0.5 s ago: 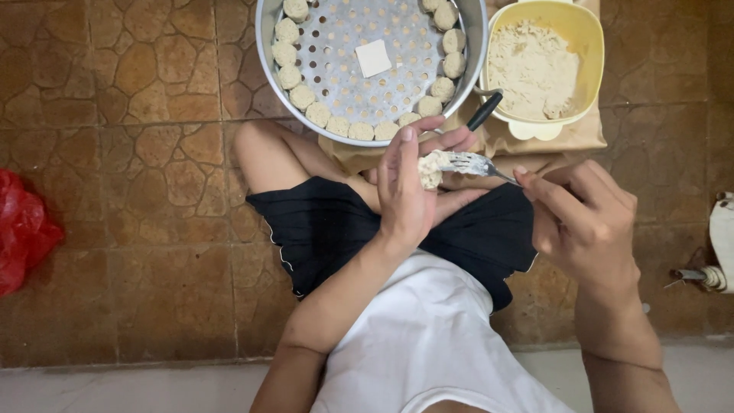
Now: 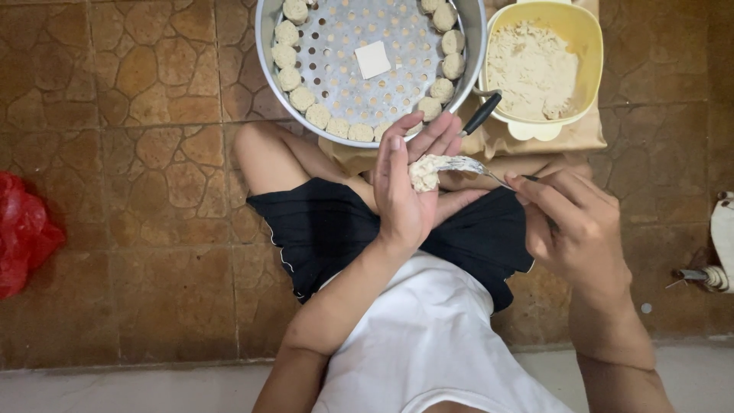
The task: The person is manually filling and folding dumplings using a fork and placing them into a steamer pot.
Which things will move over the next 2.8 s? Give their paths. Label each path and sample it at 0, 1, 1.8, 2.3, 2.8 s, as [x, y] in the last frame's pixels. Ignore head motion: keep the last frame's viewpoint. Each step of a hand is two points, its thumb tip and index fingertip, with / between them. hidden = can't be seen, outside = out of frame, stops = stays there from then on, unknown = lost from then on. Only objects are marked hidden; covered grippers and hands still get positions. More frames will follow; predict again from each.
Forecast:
metal fork: [490, 174] [488, 183] [496, 186] stops
left hand: [397, 138]/[421, 115] [408, 138]/[431, 114] [420, 142]/[439, 120] [425, 158]/[459, 117] [432, 158]/[443, 121]

